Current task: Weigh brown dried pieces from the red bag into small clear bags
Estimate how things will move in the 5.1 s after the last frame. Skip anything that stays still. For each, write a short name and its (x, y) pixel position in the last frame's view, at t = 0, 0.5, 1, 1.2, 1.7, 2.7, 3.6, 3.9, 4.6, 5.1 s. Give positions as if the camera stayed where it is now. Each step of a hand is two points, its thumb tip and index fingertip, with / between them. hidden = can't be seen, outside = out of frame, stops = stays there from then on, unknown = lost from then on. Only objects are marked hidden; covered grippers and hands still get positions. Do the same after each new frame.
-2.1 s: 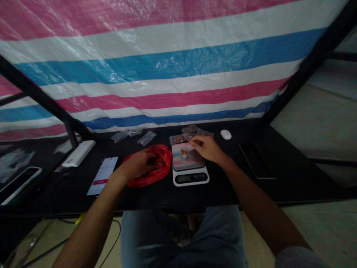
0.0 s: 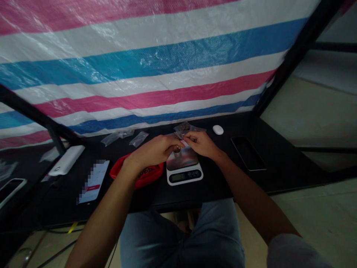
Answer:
pinch of brown dried pieces: hidden hidden hidden hidden (144, 155) (175, 147) (177, 149) stops

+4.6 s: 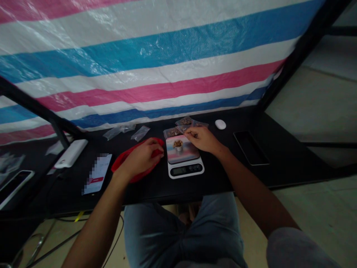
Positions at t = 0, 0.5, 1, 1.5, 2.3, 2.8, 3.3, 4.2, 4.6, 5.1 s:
left hand: (163, 154)/(165, 152) (174, 147)/(175, 146) (174, 146)/(177, 147) (170, 138)/(174, 139) (172, 135)/(176, 135) (142, 160)/(146, 161) (160, 145)/(164, 146) (180, 137)/(185, 137) (167, 128)/(170, 127) (162, 137)/(167, 137)

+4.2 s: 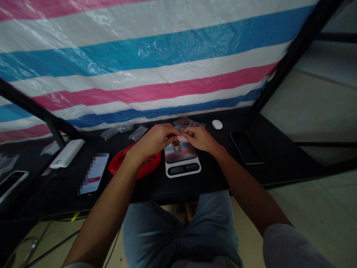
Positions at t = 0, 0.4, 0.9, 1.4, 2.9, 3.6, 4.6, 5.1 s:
small white cup: (176, 145) (176, 145) (176, 145) (176, 145) (177, 144) (176, 141) (179, 130) (176, 141)
small clear zip bag: (138, 133) (138, 133) (138, 133) (138, 133) (155, 131) (164, 139) (165, 135) (143, 124)
left hand: (177, 137)/(182, 137) (165, 128)/(168, 127) (160, 137)/(165, 137) (163, 134)/(166, 135) (167, 139)/(166, 122) (177, 149)/(178, 128) (178, 143)/(172, 123) (151, 124)/(148, 117)
right hand: (183, 135)/(181, 138) (184, 134)/(182, 138) (183, 135)/(182, 137) (184, 135)/(183, 139) (181, 146)/(176, 136) (179, 145)/(175, 139) (181, 134)/(184, 128) (179, 147)/(175, 139)

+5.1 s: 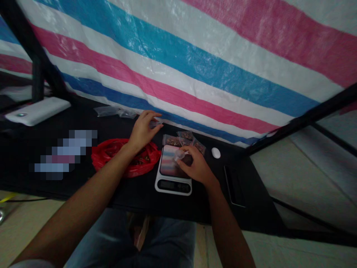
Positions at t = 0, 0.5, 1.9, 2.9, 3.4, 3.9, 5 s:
small clear zip bag: (156, 123) (160, 128) (166, 141) stops
left hand: (162, 125)/(161, 117) (168, 132)/(167, 119) (136, 142)/(139, 140) (133, 153)/(137, 155) (131, 146)/(138, 148) (173, 149)/(179, 153) (176, 148)/(180, 152)
right hand: (179, 161)/(178, 152) (179, 158)/(178, 148) (190, 149)/(187, 147) (189, 151)/(184, 151) (188, 151)/(184, 151) (189, 150)/(185, 149) (190, 150)/(186, 149)

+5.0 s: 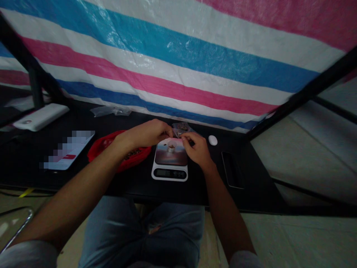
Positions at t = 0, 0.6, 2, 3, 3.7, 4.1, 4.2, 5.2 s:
left hand: (168, 137)/(173, 141) (154, 137)/(155, 140) (138, 128)/(136, 124) (120, 147)/(131, 145) (133, 154)/(137, 150) (136, 152)/(140, 148) (138, 150)/(140, 149) (128, 140)/(136, 144)

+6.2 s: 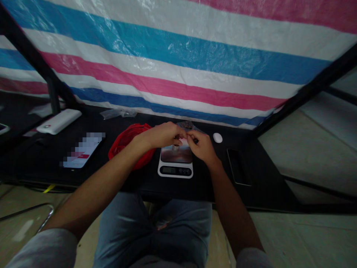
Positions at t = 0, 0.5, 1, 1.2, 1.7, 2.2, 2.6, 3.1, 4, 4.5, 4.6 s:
pinch of brown dried pieces: hidden hidden hidden hidden hidden hidden (142, 140) (142, 140) (171, 135) (177, 140) (177, 140)
left hand: (181, 143)/(185, 143) (147, 139)/(150, 142) (145, 151)/(152, 145) (146, 152)/(153, 147) (144, 150)/(152, 148) (142, 147)/(147, 150) (139, 142)/(146, 143) (138, 142)/(145, 143) (171, 138)/(175, 142) (177, 144)/(178, 147) (177, 144)/(179, 146)

